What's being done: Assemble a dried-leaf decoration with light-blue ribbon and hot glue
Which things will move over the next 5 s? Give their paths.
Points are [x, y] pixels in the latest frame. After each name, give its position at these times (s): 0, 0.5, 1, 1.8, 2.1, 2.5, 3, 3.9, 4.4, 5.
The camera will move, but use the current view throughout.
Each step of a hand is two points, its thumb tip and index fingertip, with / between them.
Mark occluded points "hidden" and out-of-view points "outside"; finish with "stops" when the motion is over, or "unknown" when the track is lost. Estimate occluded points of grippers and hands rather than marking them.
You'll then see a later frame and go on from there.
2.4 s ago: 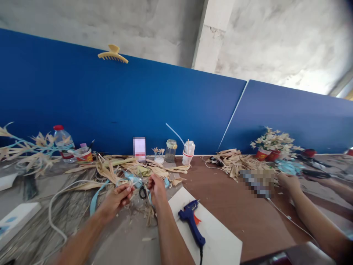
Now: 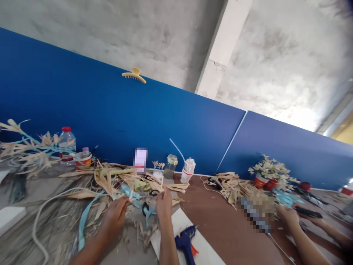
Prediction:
small dried-husk flower: [130, 197] [127, 201] [130, 206] [132, 207] [133, 209] [132, 208] [133, 218] [132, 222] [129, 225] [128, 204]
narrow dried-husk strip: hidden [135, 210] [138, 214] [151, 241] [151, 243] [158, 236] hidden hidden hidden hidden
left hand: [127, 204]/[130, 201] [122, 206]/[128, 203] [125, 208]/[130, 209] [131, 209]/[131, 218] [132, 212]/[132, 220] [131, 211]/[127, 221] [132, 219]/[129, 231] [133, 223]/[129, 235] [126, 227]/[120, 241] [128, 204]/[123, 213]

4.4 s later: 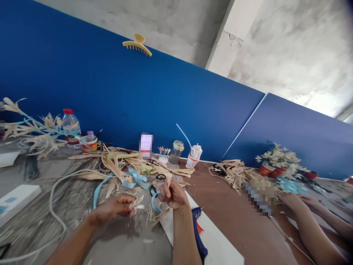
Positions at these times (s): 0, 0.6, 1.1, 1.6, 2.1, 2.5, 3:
small dried-husk flower: [138, 204] [136, 186] [139, 187] [141, 190] [129, 178] [130, 180] [134, 183]
narrow dried-husk strip: hidden hidden hidden [148, 187] [141, 186] [145, 201] [139, 197]
left hand: [135, 206]/[131, 218] [136, 186]/[131, 194] [137, 189]/[136, 198] [138, 192]/[136, 200] [125, 183]/[128, 182] [127, 185]/[131, 184] [129, 186]/[134, 184]
right hand: [161, 179]/[164, 195] [146, 178]/[138, 196] [141, 181]/[139, 200] [150, 181]/[157, 197] [144, 176]/[136, 196] [145, 175]/[140, 188] [140, 180]/[133, 195]

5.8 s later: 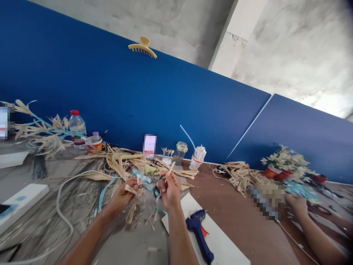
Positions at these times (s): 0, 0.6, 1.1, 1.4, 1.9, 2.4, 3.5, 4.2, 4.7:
small dried-husk flower: hidden [139, 182] [144, 189] [144, 188] [146, 192] [147, 193] [146, 190] [146, 193] [148, 195]
narrow dried-husk strip: [169, 174] [153, 198] [150, 184] [149, 186] hidden hidden hidden hidden hidden
right hand: [166, 173]/[162, 175] [154, 176]/[148, 180] [148, 187]/[145, 186] [148, 185]/[149, 195] [147, 186]/[149, 199] [148, 189]/[153, 202] [149, 182]/[150, 197] [146, 188]/[152, 205] [149, 188]/[158, 204]

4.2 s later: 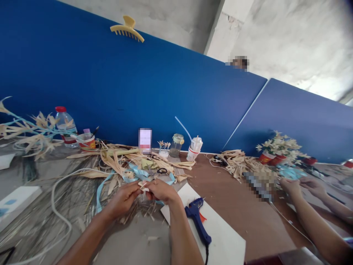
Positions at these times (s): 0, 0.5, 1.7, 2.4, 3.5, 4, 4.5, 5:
small dried-husk flower: [143, 187] [145, 188] [137, 179] [137, 178] [137, 178] [135, 179] [133, 177] [132, 176]
narrow dried-husk strip: hidden hidden [147, 173] [144, 175] [146, 175] [140, 180] [152, 176] [159, 173]
left hand: [141, 190]/[142, 197] [142, 191]/[147, 194] [135, 182]/[137, 186] [135, 181]/[134, 189] [135, 181]/[137, 185] stops
right hand: [143, 182]/[149, 198] [145, 182]/[155, 197] [139, 180]/[143, 180] [140, 182]/[141, 184] [139, 181]/[138, 175] [138, 182]/[134, 183] [147, 175]/[143, 174] [152, 172]/[150, 168]

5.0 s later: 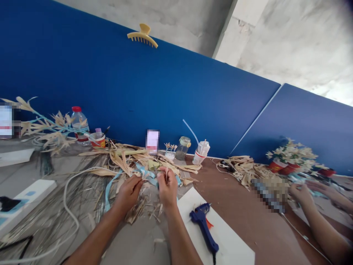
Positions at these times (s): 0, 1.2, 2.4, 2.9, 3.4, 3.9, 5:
small dried-husk flower: [140, 176] [137, 175] [141, 186] [131, 154] [124, 162] [125, 170] hidden
left hand: [142, 181]/[144, 186] [141, 182]/[143, 182] [147, 196]/[145, 195] [133, 167]/[136, 166] [129, 168]/[127, 170] [124, 174]/[121, 179] [145, 180]/[144, 178]
right hand: [159, 173]/[158, 170] [161, 173]/[158, 169] [158, 175]/[156, 169] [157, 176]/[155, 170] [145, 187]/[140, 183] [145, 184]/[141, 180] [169, 170]/[146, 174]

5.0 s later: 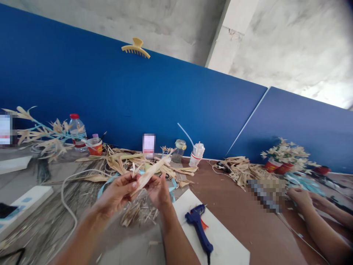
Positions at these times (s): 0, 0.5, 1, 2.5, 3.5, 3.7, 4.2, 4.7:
wide dried corn husk: [150, 174] [150, 179] [149, 181] [151, 176] [143, 170] stops
black-handled scissors: hidden hidden hidden hidden [152, 187] [152, 187] [152, 187] [157, 180]
left hand: [139, 183]/[139, 181] [146, 183]/[143, 185] [146, 186]/[143, 188] unknown
right hand: [164, 173]/[141, 178] [147, 178]/[146, 179] [149, 179]/[149, 178] [153, 175]/[153, 179] [155, 180]/[153, 176] [162, 178]/[161, 172] [160, 186]/[157, 185] [164, 181]/[162, 179]

